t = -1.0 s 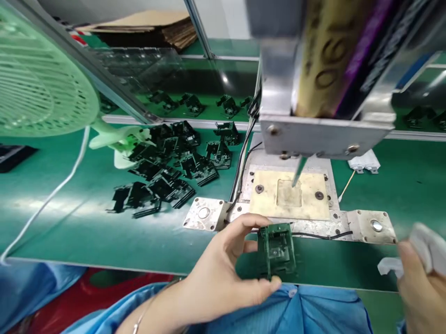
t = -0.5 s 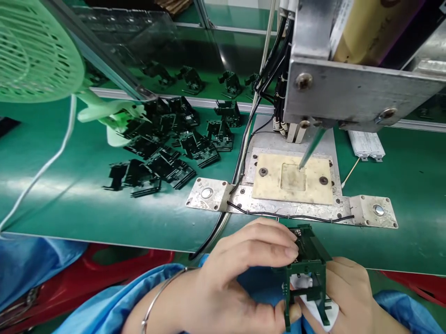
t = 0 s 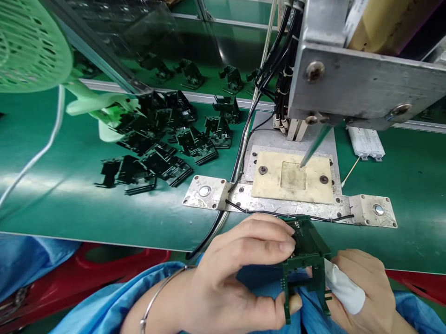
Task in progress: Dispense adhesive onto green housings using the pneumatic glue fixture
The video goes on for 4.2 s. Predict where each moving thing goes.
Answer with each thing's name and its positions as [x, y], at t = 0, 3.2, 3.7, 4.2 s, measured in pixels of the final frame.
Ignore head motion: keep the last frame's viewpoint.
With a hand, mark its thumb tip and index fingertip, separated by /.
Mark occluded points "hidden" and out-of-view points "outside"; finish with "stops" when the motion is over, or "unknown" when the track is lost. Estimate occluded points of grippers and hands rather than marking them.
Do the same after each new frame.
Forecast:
white wiping cloth: [345, 289] hidden [376, 202] [381, 206]

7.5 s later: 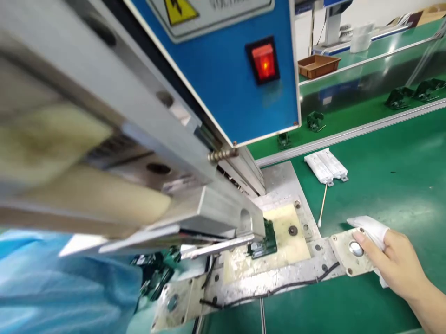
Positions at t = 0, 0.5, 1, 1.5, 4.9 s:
white wiping cloth: hidden [387, 225] [389, 223] [388, 223] outside
green plastic housing: [263, 239] [263, 239] [263, 239] [263, 239] outside

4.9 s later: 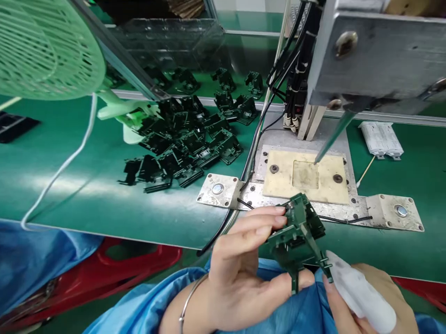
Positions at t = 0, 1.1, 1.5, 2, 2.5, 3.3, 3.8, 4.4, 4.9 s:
white wiping cloth: [362, 295] hidden hidden [402, 208] [413, 205] [417, 208] [409, 208] [425, 204] [418, 199]
green plastic housing: hidden hidden hidden hidden [272, 179] [306, 170] stops

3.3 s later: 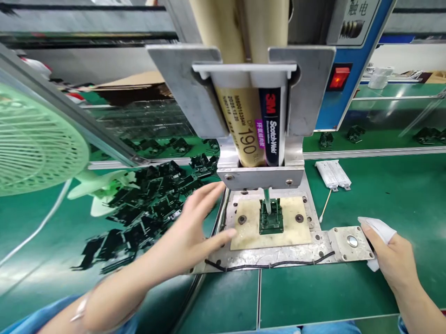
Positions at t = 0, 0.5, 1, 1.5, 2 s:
white wiping cloth: [378, 232] [373, 234] [378, 229] [371, 226] [371, 227]
left hand: [233, 230]/[226, 187] [191, 238]/[192, 228] [189, 242]/[189, 231] stops
right hand: [359, 224]/[359, 230] [351, 230]/[356, 225] [359, 229]/[365, 227] [357, 228]/[365, 219] [355, 228]/[364, 222]

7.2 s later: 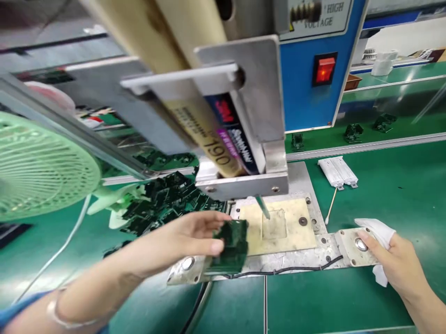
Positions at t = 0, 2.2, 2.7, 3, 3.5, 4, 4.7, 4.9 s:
white wiping cloth: hidden [371, 220] [378, 225] [382, 229] [389, 235] [397, 233] [386, 227] [390, 228]
green plastic housing: [229, 247] [276, 219] stops
left hand: [227, 235]/[232, 218] [195, 247]/[209, 228] [190, 248]/[208, 230] [193, 250]/[205, 234] [199, 252]/[202, 238] [198, 257]/[195, 236] stops

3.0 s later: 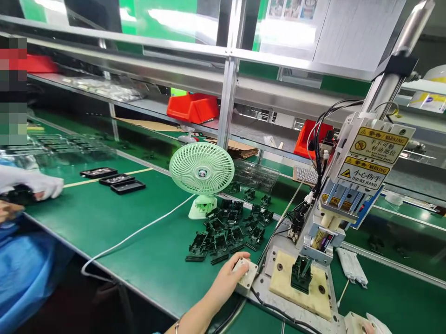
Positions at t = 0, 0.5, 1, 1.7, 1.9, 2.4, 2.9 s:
white wiping cloth: outside outside outside [392, 329] [395, 333] outside outside
left hand: [248, 262]/[249, 257] [249, 267]/[244, 260] [255, 268]/[250, 253] [252, 269]/[250, 253] [254, 269]/[251, 254] [256, 270]/[253, 250] [307, 284]/[302, 257]

